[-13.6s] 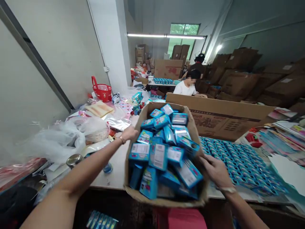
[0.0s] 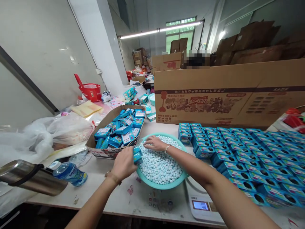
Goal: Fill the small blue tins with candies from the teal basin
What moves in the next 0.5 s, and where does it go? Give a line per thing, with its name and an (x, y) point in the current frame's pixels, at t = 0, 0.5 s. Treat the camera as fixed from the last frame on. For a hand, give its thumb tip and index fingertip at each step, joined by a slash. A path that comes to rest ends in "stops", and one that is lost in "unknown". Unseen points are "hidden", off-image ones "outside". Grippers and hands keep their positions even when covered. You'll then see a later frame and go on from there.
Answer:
small stack of blue tins: (153, 164) (154, 149)
right hand: (144, 147)/(143, 146) (155, 138)/(157, 142)

